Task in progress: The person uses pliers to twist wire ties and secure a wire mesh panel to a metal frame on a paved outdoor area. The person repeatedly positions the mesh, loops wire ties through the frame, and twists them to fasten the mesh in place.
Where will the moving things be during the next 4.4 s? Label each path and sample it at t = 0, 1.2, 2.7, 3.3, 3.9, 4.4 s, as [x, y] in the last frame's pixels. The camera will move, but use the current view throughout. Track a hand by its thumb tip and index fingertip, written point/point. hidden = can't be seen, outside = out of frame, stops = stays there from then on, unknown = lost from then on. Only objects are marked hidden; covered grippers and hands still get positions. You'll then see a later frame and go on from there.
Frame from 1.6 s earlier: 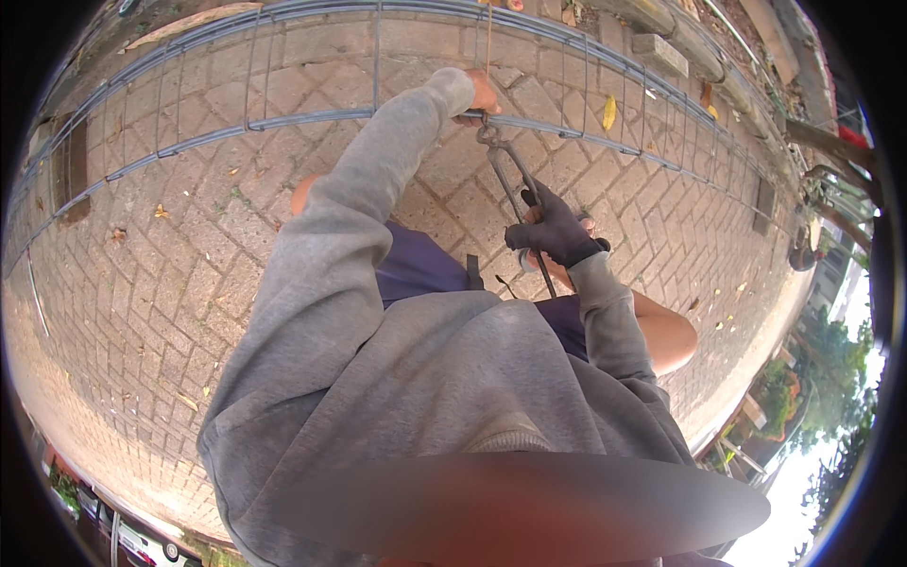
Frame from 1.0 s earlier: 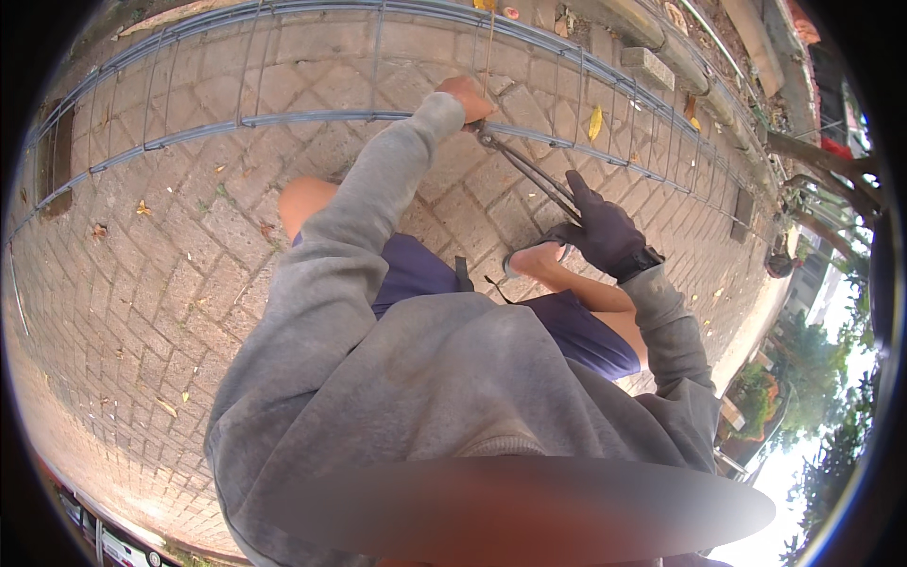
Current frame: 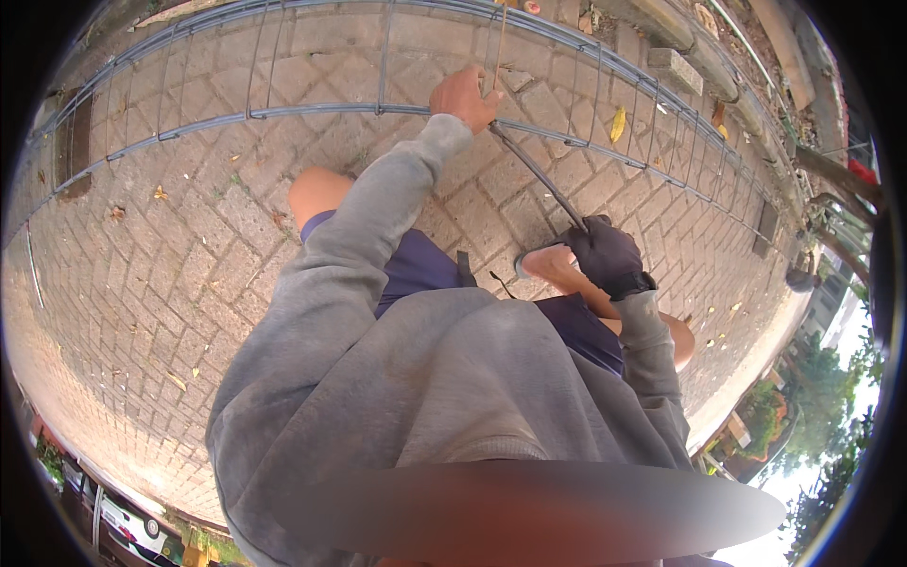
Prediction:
long metal pincer pliers: [544, 180] [571, 152] [541, 177] [512, 185] [490, 224] [476, 200]
left hand: [497, 94]/[479, 77] [603, 167]/[600, 154] [542, 214]/[551, 213] [500, 209]/[511, 204] [482, 233]/[497, 223] [495, 220]/[514, 195]
right hand: [566, 234]/[577, 235] [642, 175]/[643, 152] [561, 253]/[583, 242] [517, 256]/[514, 248] [523, 264]/[509, 281] [571, 240]/[577, 218]

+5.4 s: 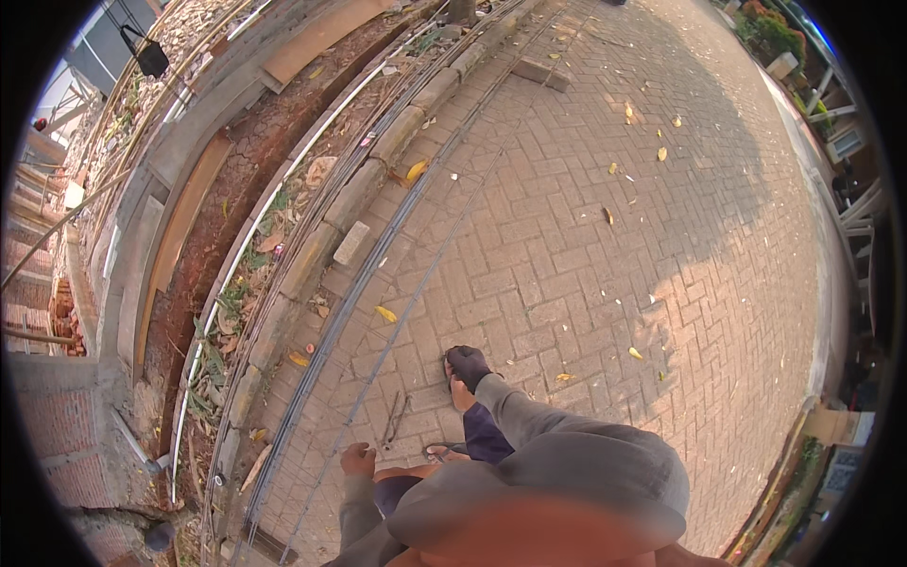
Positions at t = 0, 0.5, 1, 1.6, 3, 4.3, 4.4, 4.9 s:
bundle of thin tie wires: hidden hidden [620, 41] [620, 41] [620, 41] [620, 41] [605, 38] outside
left hand: [374, 450]/[367, 444] [390, 368]/[387, 363] [440, 261]/[436, 263] [549, 122]/[545, 124] [599, 56]/[594, 57] [655, 50]/[655, 53] [655, 49]/[654, 53] [639, 7]/[639, 12]
right hand: [447, 356]/[446, 361] [621, 338]/[618, 348] [616, 312]/[619, 315] [649, 240]/[648, 247] [688, 101]/[691, 108] [622, 58]/[618, 53] [621, 60]/[618, 58] [649, 10]/[648, 14]

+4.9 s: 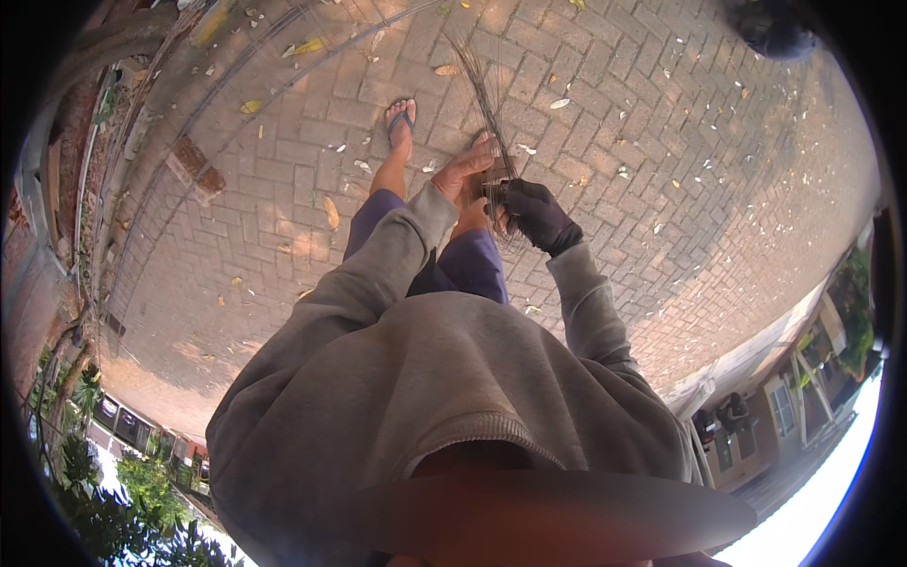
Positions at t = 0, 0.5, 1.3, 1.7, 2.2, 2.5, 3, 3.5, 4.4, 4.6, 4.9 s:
bundle of thin tie wires: [486, 108] [435, 156] [405, 124] [416, 116] [425, 104] [423, 109] [419, 96] [305, 100] hidden hidden hidden
few thin tie wire strands: hidden hidden hidden hidden hidden hidden [550, 255] [788, 344] [508, 331] [433, 323] [258, 396]
left hand: [484, 155]/[498, 149] [479, 29]/[486, 40] [394, 38]/[401, 42] [397, 34]/[404, 33] [402, 36]/[424, 41] [416, 46]/[427, 54] [400, 54]/[401, 57] [289, 106]/[280, 109] [490, 149]/[445, 107] [462, 314]/[441, 295] [265, 410]/[262, 404]
right hand: [509, 194]/[493, 193] [532, 252]/[552, 198] [600, 272]/[583, 257] [591, 282]/[573, 236] [552, 265]/[540, 240] [547, 284]/[533, 253] [598, 292]/[589, 279] [782, 413]/[777, 394] [701, 336]/[702, 320] [440, 345]/[433, 334] [263, 390]/[261, 384]

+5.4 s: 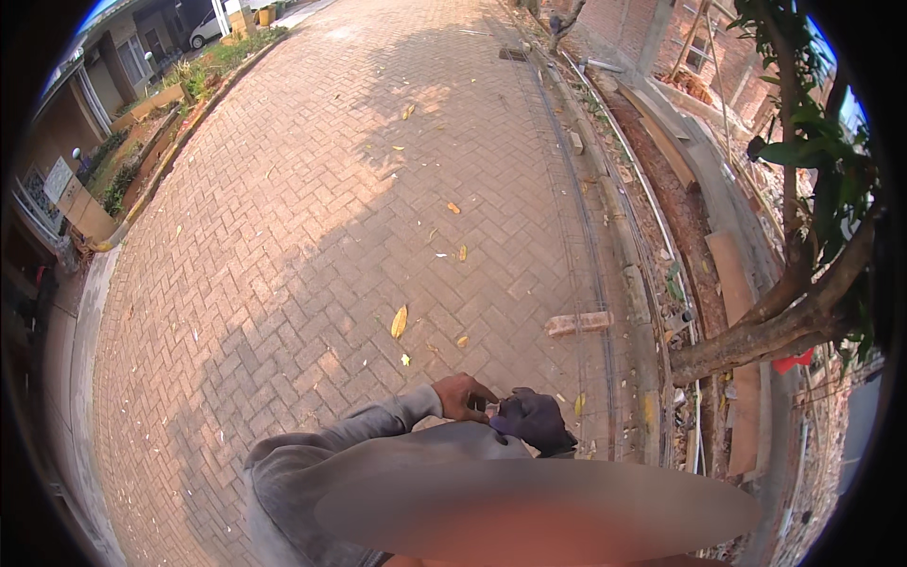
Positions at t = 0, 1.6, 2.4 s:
few thin tie wire strands: [492, 407] [513, 121] [515, 76]
left hand: [479, 410]/[483, 396] [510, 123]/[512, 129] [513, 75]/[514, 79]
right hand: [512, 404]/[515, 405] [515, 109]/[512, 109] [516, 70]/[514, 73]

